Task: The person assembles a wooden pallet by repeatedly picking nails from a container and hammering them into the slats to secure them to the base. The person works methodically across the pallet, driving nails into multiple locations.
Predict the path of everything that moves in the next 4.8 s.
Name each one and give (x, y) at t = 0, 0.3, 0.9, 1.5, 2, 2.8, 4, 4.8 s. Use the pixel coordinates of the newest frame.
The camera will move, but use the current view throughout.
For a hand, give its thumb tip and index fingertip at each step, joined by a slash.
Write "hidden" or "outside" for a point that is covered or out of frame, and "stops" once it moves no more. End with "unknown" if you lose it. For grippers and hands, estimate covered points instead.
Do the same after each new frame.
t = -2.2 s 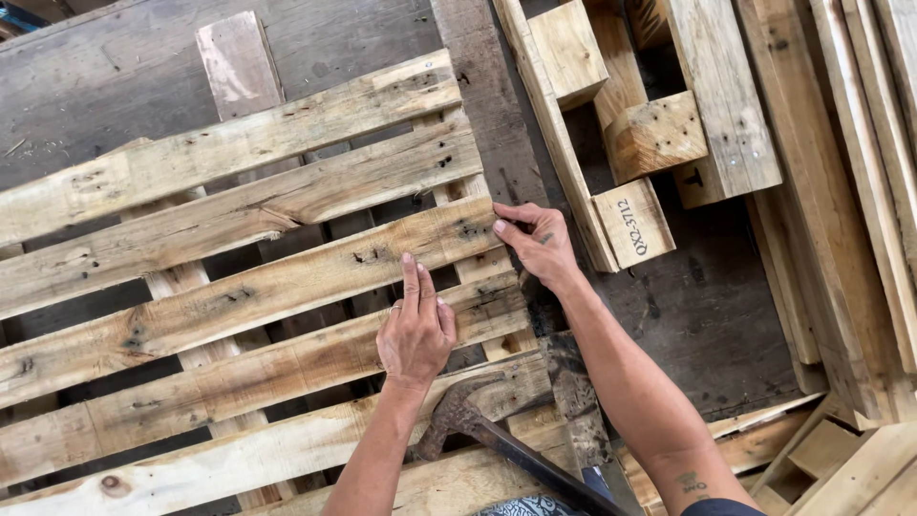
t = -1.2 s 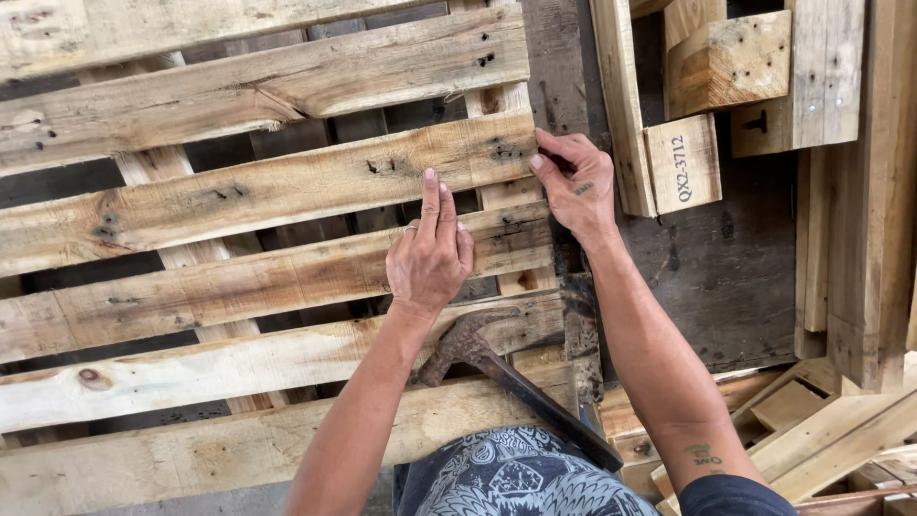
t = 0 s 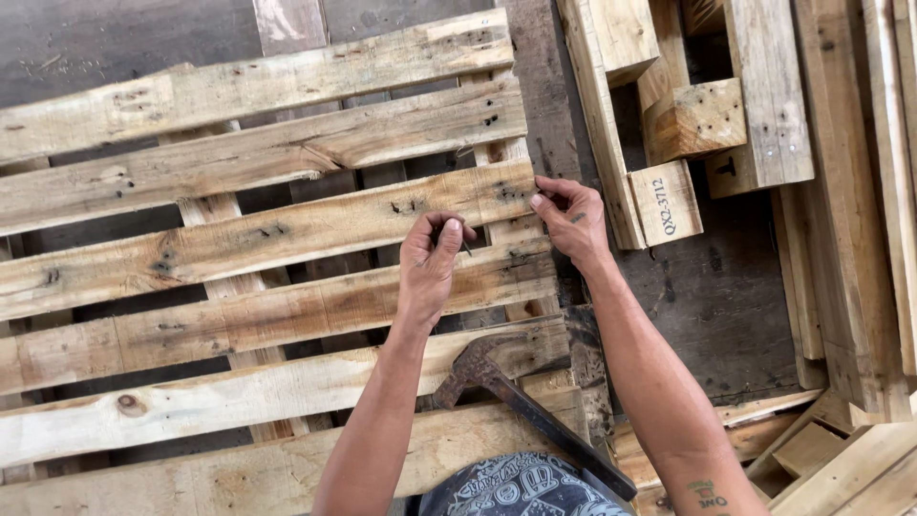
rusty claw hammer: (504, 390) (504, 390) (500, 387) (609, 322) (587, 179) (589, 166) (581, 246) (597, 244)
small bunch of metal nails: (460, 238) (469, 173) (488, 174) (499, 169) (500, 174) (508, 180) hidden hidden
left hand: (458, 221)/(465, 220) (491, 160)/(485, 156) (497, 172)/(496, 168) (504, 164)/(503, 160) (505, 169)/(503, 164) (507, 176)/(508, 170) (458, 250)/(431, 181) (458, 250)/(430, 181)
right hand: (533, 199)/(538, 181) (532, 200)/(536, 180) (516, 436)/(522, 378) (599, 369)/(602, 341) (597, 231)/(619, 172) (592, 198)/(607, 168) (557, 263)/(556, 260) (565, 261)/(565, 255)

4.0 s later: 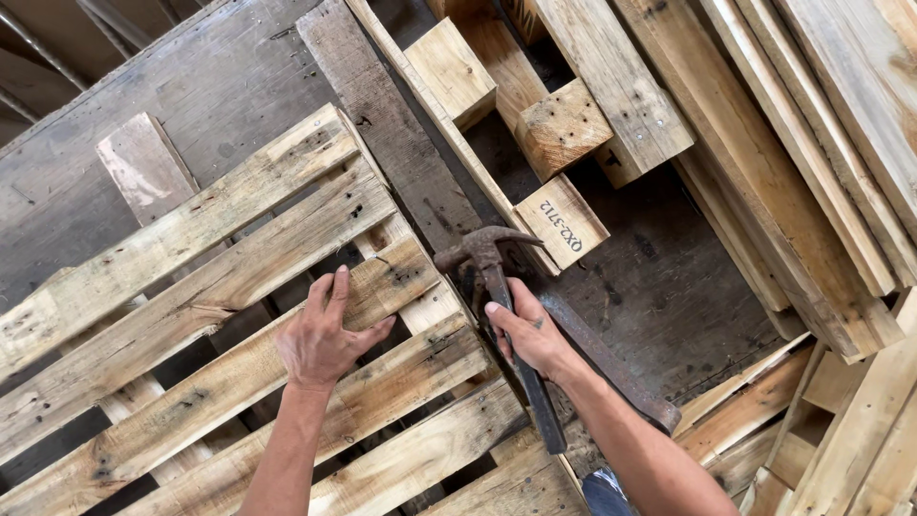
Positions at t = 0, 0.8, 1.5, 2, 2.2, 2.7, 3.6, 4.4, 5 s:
rusty claw hammer: (497, 287) (510, 280) (504, 285) (515, 242) (650, 287) (602, 235) (475, 240) (635, 273) (640, 195)
yellowish wooden slat with dark nail marks: (215, 394) (207, 400) (209, 398) (197, 402) stops
left hand: (394, 325)/(341, 269) (395, 324)/(342, 269) (397, 322)/(347, 270) (411, 312)/(354, 262) (420, 307)/(361, 256) (428, 307)/(371, 253) (370, 274)/(364, 250) (372, 279)/(367, 256) (377, 274)/(374, 253)
right hand: (492, 303)/(493, 297) (498, 299)/(498, 290) (493, 307)/(497, 303) (516, 280)/(517, 246) (565, 270)/(576, 195) (528, 248)/(526, 191) (480, 261)/(503, 239) (653, 290)/(647, 233) (481, 224)/(499, 209)

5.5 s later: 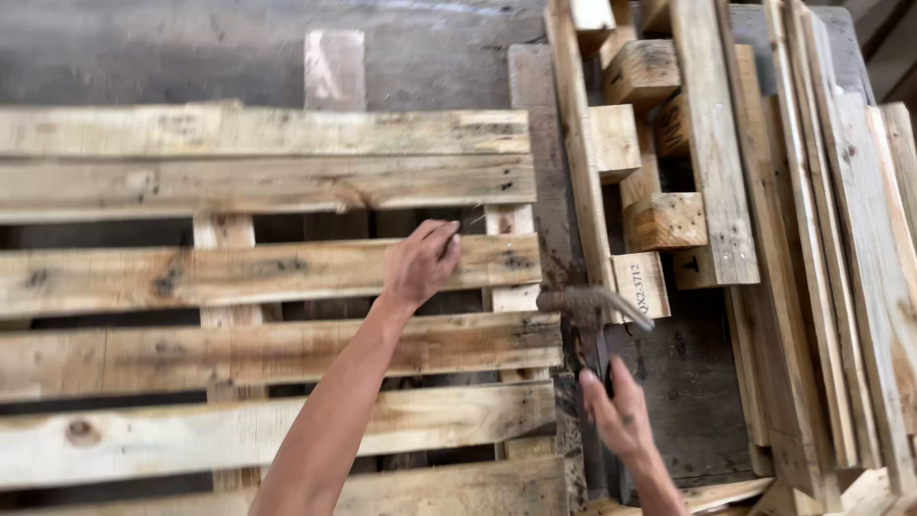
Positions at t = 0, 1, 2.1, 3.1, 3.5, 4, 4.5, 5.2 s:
rusty claw hammer: (593, 337) (577, 422) (582, 406) (618, 344) (534, 195) (548, 194) (576, 214) (605, 216)
greyish wooden slat with a cracked knot: (279, 183) (274, 201) (259, 188) (259, 194) (255, 196) (253, 196) (256, 196) (245, 195)
left hand: (459, 239)/(458, 225) (388, 242)/(389, 180) (413, 221)/(398, 189) (430, 186)/(381, 190) (440, 179)/(394, 192) (441, 178)/(401, 192) (449, 194)/(403, 188) (441, 192)/(399, 186)
right hand: (585, 372)/(590, 381) (562, 453)/(561, 453) (566, 438)/(563, 441) (610, 378)/(609, 376) (545, 225)/(559, 225) (547, 218)/(562, 220) (576, 220)/(563, 237) (594, 233)/(588, 244)

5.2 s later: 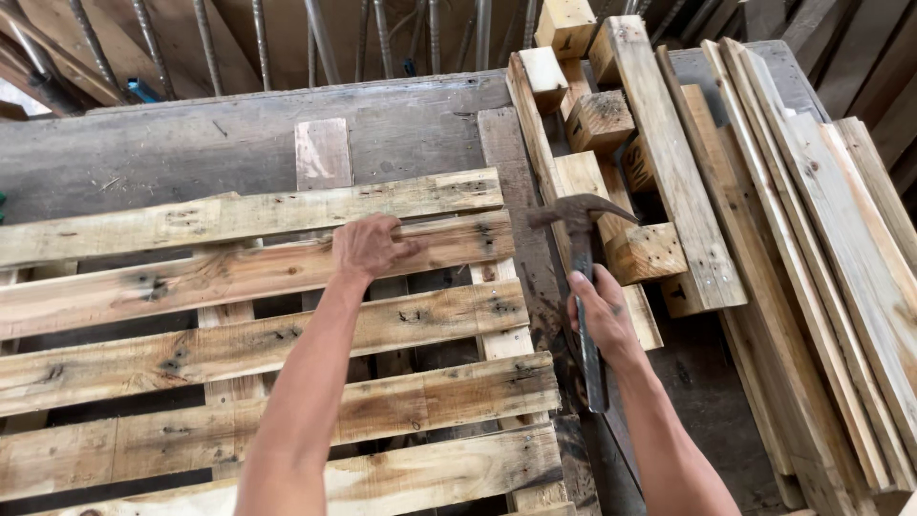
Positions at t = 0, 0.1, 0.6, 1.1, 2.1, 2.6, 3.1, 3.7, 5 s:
rusty claw hammer: (582, 255) (607, 271) (628, 342) (596, 331) (585, 418) (586, 415) (585, 419) (584, 422) (568, 422)
greyish wooden slat with a cracked knot: (244, 274) (249, 270) (242, 306) (245, 273) (273, 272) stops
small bunch of metal nails: hidden hidden hidden hidden (397, 432) (461, 366) (444, 380) (469, 373) (450, 378)
left hand: (428, 249)/(388, 248) (417, 245)/(389, 233) (408, 298)/(378, 245) (394, 298)/(375, 237) (385, 402)/(399, 381) (472, 359)/(468, 347) (458, 380)/(452, 383) (484, 361)/(481, 356) (473, 365)/(468, 361)
right hand: (573, 272)/(571, 283) (597, 289)/(594, 298) (614, 361)/(612, 372) (585, 355)/(583, 362) (577, 441)/(571, 449) (571, 444)/(573, 454) (570, 448)/(572, 457) (575, 447)/(572, 459) (560, 449)/(556, 462)

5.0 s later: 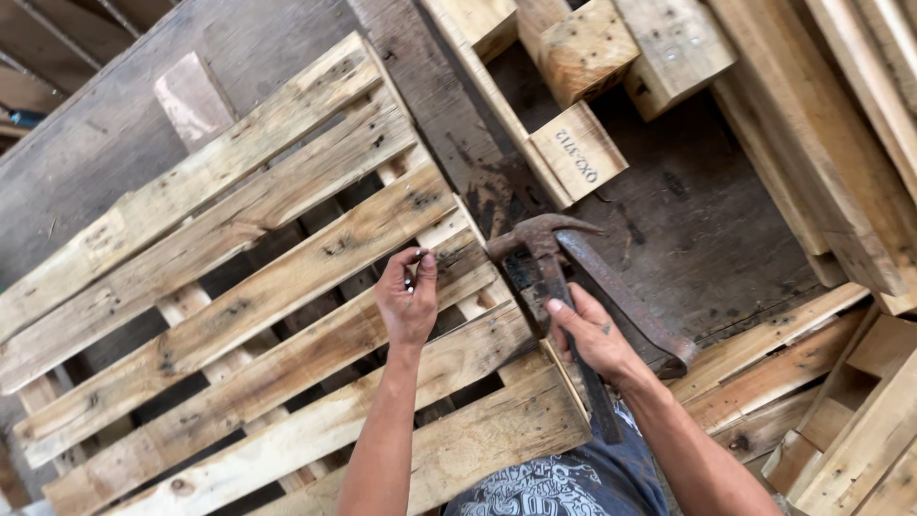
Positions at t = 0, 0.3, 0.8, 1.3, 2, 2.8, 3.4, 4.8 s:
rusty claw hammer: (553, 272) (561, 275) (568, 279) (564, 272) (564, 274) (550, 255) (462, 248) (526, 282)
left hand: (431, 255)/(427, 252) (437, 257)/(431, 254) (445, 260)/(441, 260) (444, 251)/(439, 247) (448, 252)/(444, 245) (444, 254)/(439, 246) (430, 259)/(424, 251) (427, 271)/(429, 251)
right hand: (549, 301)/(551, 313) (560, 303)/(557, 310) (570, 310)/(565, 317) (565, 303)/(559, 309) (564, 304)/(559, 311) (549, 301)/(567, 288) (496, 280)/(515, 257) (549, 322)/(565, 303)

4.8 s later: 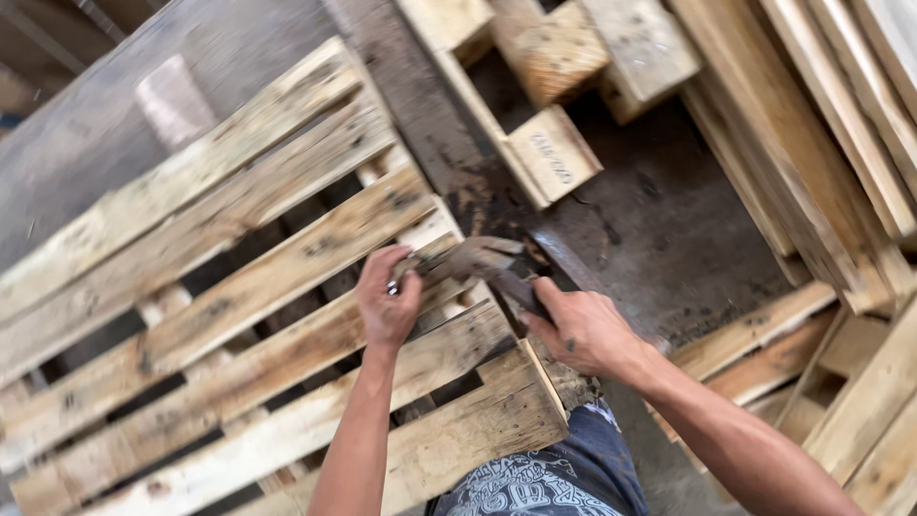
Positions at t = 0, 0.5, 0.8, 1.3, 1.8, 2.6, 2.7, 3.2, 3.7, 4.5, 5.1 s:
rusty claw hammer: (504, 281) (542, 258) (562, 264) (542, 248) (550, 247) (680, 264) (665, 255) (645, 260) (727, 290) (523, 251) (538, 233)
small bunch of metal nails: (396, 282) (445, 247) (447, 250) (454, 240) hidden hidden hidden hidden hidden hidden hidden
left hand: (408, 271)/(410, 251) (477, 275)/(444, 238) (452, 249)/(447, 251) (448, 242)/(461, 244) (428, 240)/(420, 226) (459, 305)/(407, 248) (459, 307)/(407, 244) (457, 304)/(408, 242) (454, 305)/(404, 245) (453, 305)/(406, 247) (445, 303)/(401, 244)
right hand: (527, 320)/(543, 302) (555, 299)/(578, 284) (565, 299)/(586, 291) (556, 290)/(574, 278) (545, 283)/(568, 266) (633, 310)/(624, 306) (630, 306)/(625, 296) (620, 305)/(618, 296) (641, 326)/(629, 295) (535, 273)/(532, 253) (544, 266)/(558, 255)

